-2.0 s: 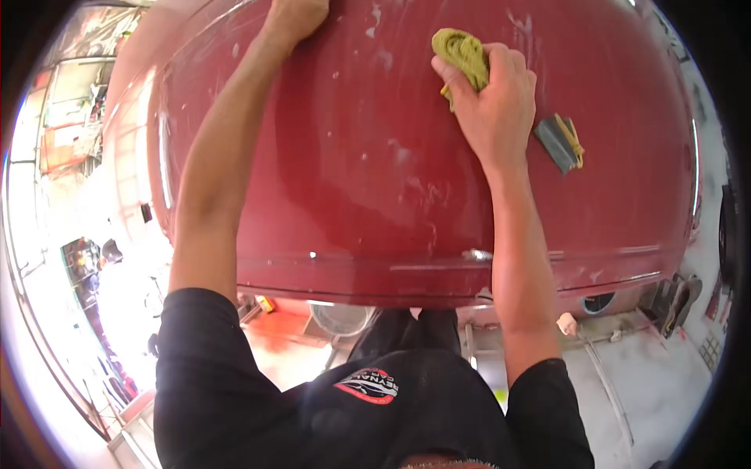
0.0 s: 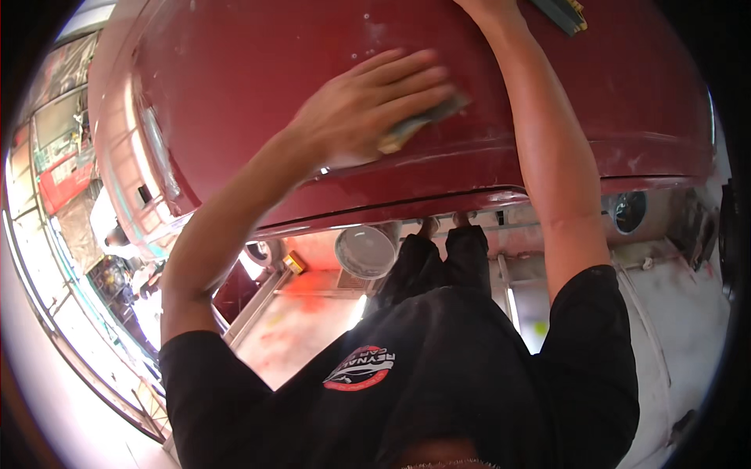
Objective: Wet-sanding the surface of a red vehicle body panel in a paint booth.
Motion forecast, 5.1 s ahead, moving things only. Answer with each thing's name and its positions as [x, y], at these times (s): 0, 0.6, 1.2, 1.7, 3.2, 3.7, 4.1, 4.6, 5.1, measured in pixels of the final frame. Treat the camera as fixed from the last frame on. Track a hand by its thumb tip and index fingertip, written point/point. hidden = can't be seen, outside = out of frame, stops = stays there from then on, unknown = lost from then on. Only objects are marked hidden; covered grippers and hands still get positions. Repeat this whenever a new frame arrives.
gray sandpaper with yellow backing: [420, 121] [433, 52] [389, 81] outside outside outside outside outside outside
left hand: [400, 124]/[433, 88] [405, 62]/[436, 24] [367, 86]/[395, 46] [345, 15]/outside outside outside outside outside outside

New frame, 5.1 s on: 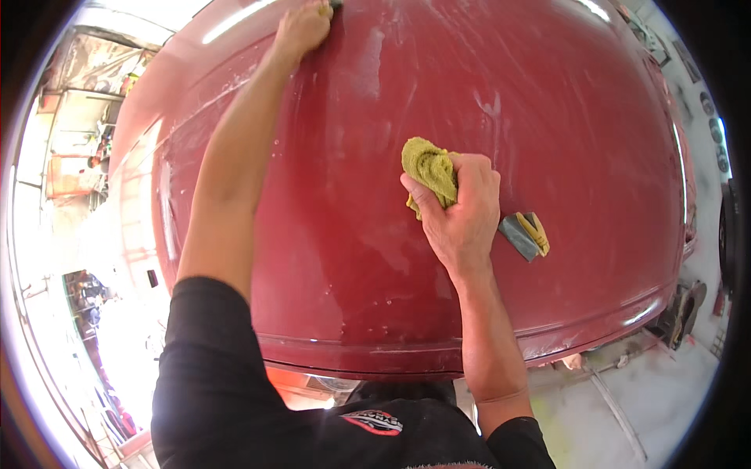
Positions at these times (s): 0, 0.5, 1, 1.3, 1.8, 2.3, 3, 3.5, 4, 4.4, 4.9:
yellow-green cloth: [429, 171] [411, 168] [403, 168] [416, 168] [419, 166] [418, 163] [411, 166] [402, 161] [394, 164] [413, 162] [414, 163]
gray sandpaper with yellow backing: [333, 7] outside [351, 21] [370, 55] [357, 44] [347, 35] [314, 12] [329, 32] [346, 57] [362, 81] [382, 62]
left hand: [315, 10]/[314, 8] outside outside [363, 50]/[368, 30] [352, 40]/[355, 22] [338, 34]/[343, 20] [306, 14]/[308, 7] [299, 21]/[296, 16] [324, 8]/outside [353, 78]/[363, 55] [370, 61]/[373, 40]
right hand: [396, 180]/[429, 166] [390, 187]/[421, 166] [381, 188]/[414, 165] [396, 182]/[429, 166] [392, 180]/[426, 166] [388, 177]/[423, 163] [387, 183]/[419, 164] [378, 175]/[410, 157] [379, 181]/[411, 160] [391, 176]/[423, 159] [386, 177]/[420, 164]

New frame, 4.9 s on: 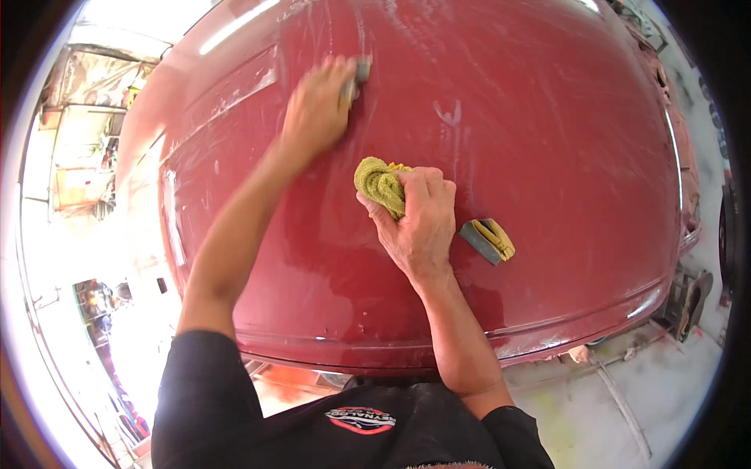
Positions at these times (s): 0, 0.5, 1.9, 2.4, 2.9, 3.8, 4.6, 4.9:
yellow-green cloth: [380, 184] [376, 178] hidden [402, 290] [443, 313] stops
gray sandpaper with yellow backing: [357, 77] hidden hidden [328, 249] [263, 202] hidden hidden hidden
blue water bucket: hidden hidden hidden [598, 315] [598, 315] [594, 306] [547, 333] [532, 329]
left hand: [345, 78]/[347, 56] [343, 5]/[343, 5] [344, 248]/[353, 226] [321, 258]/[319, 228] [267, 210]/[250, 201] [341, 257]/[346, 209] [346, 257]/[332, 204] [302, 243]/[297, 202]
right hand: [361, 194]/[392, 180] [358, 192]/[388, 173] [399, 243]/[406, 228] [377, 320]/[388, 302] [508, 370]/[515, 355] [575, 322]/[582, 319] [544, 341]/[544, 346] [521, 339]/[522, 340]

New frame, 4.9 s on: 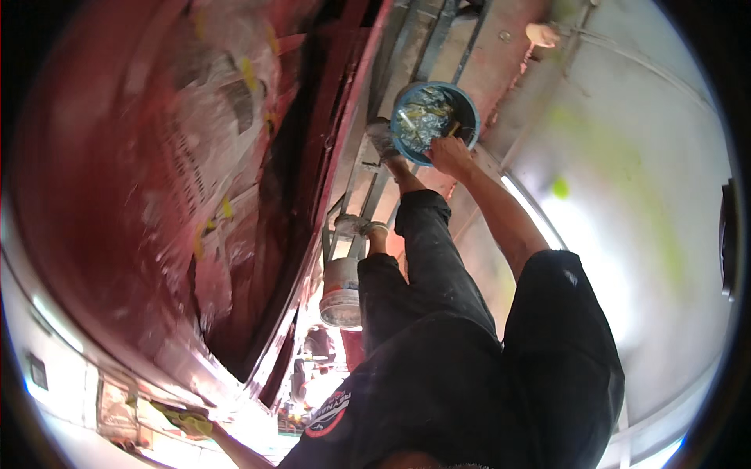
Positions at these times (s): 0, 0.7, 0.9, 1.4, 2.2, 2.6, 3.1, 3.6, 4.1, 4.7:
yellow-green cloth: [188, 420] [188, 420] [188, 420] [188, 420] [174, 383] [158, 382] [165, 395] stops
gray sandpaper with yellow backing: hidden [169, 361] [170, 388] [165, 390] [208, 393] [353, 368] [349, 355] [297, 381] [291, 390] [281, 404]
folded gray and yellow sandpaper: [136, 386] [136, 386] [136, 386] [136, 386] [136, 386] [136, 386] [114, 349] [405, 216] hidden hidden
blue water bucket: [433, 122] [456, 124] [438, 120] [423, 175] [431, 158] stops
left hand: [179, 398]/[159, 402] [183, 374]/[178, 374] [176, 390]/[172, 389] [171, 386]/[167, 391] [214, 400]/[203, 390] [353, 375]/[352, 368] [349, 362]/[350, 354] [296, 389]/[295, 376] [293, 398]/[286, 383] [284, 408]/[279, 400]
right hand: [428, 154]/[434, 149] [442, 139]/[443, 130] [439, 146]/[441, 132] [363, 242]/[355, 221] [194, 372]/[167, 371] [174, 365]/[150, 363] [110, 336]/[98, 324] [422, 214]/[428, 195] [339, 268]/[324, 244] [264, 417]/[254, 412]

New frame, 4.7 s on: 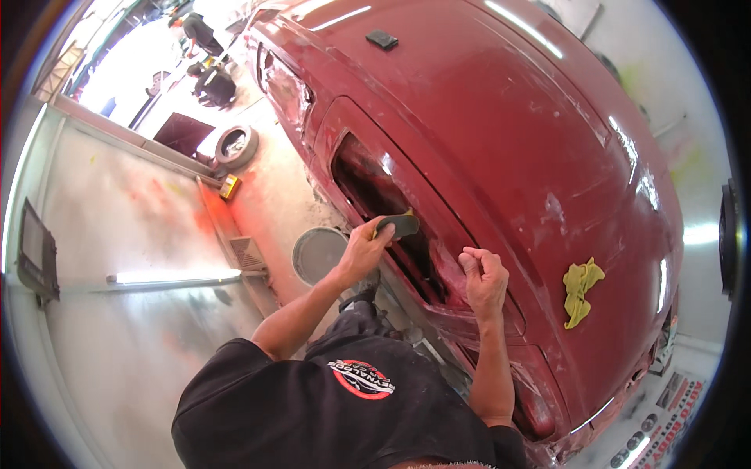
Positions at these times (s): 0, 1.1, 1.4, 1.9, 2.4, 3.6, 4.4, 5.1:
gray sandpaper with yellow backing: [398, 225] [546, 231] [544, 229] [549, 221] [462, 270] [393, 236] [424, 238] [433, 278]
green and black sanding block: [381, 40] [377, 41] [401, 45] [529, 161] [524, 168] [532, 167] [461, 246] [452, 280]
left hand: [394, 228]/[399, 222] [387, 45]/[384, 35] [410, 51]/[410, 47] [531, 182]/[541, 166] [451, 265]/[451, 256] [372, 235]/[375, 232] [413, 230]/[415, 226] [443, 260]/[457, 262]
right hand: [459, 260]/[467, 247] [551, 239]/[555, 245] [549, 239]/[553, 245] [558, 235]/[559, 239] [473, 270]/[478, 269] [500, 181]/[522, 176] [481, 249]/[465, 238] [463, 282]/[458, 268]

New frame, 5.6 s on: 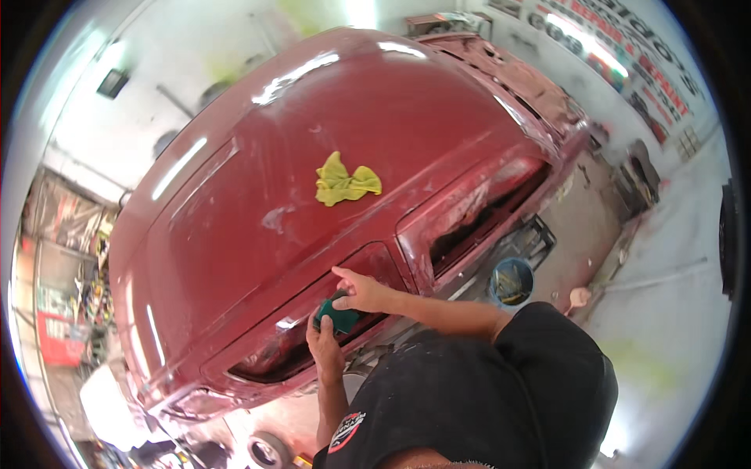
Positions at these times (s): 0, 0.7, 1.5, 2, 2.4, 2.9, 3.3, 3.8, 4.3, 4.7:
yellow-green cloth: [345, 182] [345, 182] [287, 186] [243, 193] stops
gray sandpaper with yellow backing: [322, 317] [357, 269] [402, 209] [319, 185] [310, 162] [268, 108] [287, 148] [274, 149] [252, 124] [276, 137]
green and black sanding block: [338, 314] [392, 251] [395, 200] [314, 176] [302, 155] [266, 104] [280, 142] [269, 144] [250, 121] [271, 133]
left hand: [324, 316]/[324, 305] [383, 260]/[383, 260] [300, 187]/[286, 180] [260, 185]/[245, 184] [266, 185]/[250, 184] stops
right hand: [336, 301]/[333, 279] [393, 277]/[385, 246] [402, 215]/[392, 197] [330, 191]/[319, 179] [317, 163]/[307, 154] [269, 106]/[267, 99] [290, 146]/[279, 140] [278, 148]/[269, 141] [256, 121]/[256, 117] [277, 135]/[271, 129]

